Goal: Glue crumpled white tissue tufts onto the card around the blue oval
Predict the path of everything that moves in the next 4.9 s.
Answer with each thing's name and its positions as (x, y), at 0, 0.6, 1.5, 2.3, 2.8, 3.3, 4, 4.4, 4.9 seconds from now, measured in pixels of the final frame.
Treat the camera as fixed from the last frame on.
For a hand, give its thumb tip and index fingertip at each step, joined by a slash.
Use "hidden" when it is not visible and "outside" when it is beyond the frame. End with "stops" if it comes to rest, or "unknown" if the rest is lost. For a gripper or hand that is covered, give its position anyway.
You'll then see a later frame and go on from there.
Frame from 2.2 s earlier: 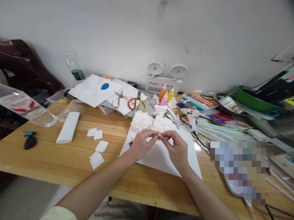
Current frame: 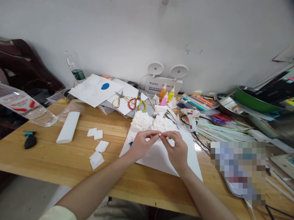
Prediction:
right hand: (163, 136)/(161, 135) (161, 138)/(161, 138) (161, 137)/(164, 138) (224, 137)/(217, 133) (161, 136)/(160, 131) (163, 137)/(163, 137) (163, 138)/(163, 135) (165, 138)/(165, 134) (165, 137)/(165, 137)

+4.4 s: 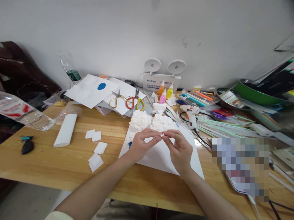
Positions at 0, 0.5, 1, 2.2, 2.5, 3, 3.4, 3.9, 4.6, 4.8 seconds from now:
left hand: (161, 138)/(165, 136) (161, 137)/(165, 134) (161, 137)/(160, 136) (159, 137)/(163, 136) (160, 137)/(163, 136) (159, 137)/(164, 135) (159, 137)/(164, 136) (159, 137)/(164, 136) (160, 137)/(163, 135) (159, 138)/(158, 135)

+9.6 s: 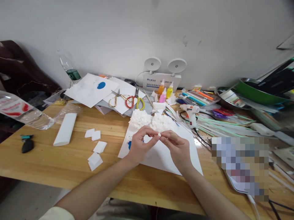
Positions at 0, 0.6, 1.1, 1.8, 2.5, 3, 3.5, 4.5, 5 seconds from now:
small crumpled white tissue tuft: (159, 134) (161, 136) (160, 140) (155, 137) (152, 129) (151, 129) (152, 130) (153, 132) (154, 132)
white hot glue gun: (191, 111) (191, 111) (191, 111) (191, 112) (210, 115) (197, 129) (185, 138) stops
left hand: (159, 136)/(158, 136) (162, 141)/(161, 137) (161, 142)/(161, 143) (154, 137)/(154, 139) (153, 131)/(153, 132) (150, 131)/(151, 129) (150, 132)/(152, 130) (152, 133)/(153, 131) (152, 134)/(154, 131)
right hand: (160, 138)/(159, 137) (163, 137)/(163, 139) (162, 142)/(161, 143) (186, 116)/(190, 119) (196, 123)/(193, 121) (188, 139)/(183, 140) (178, 149)/(178, 152) (178, 150)/(179, 155) (179, 148)/(178, 152)

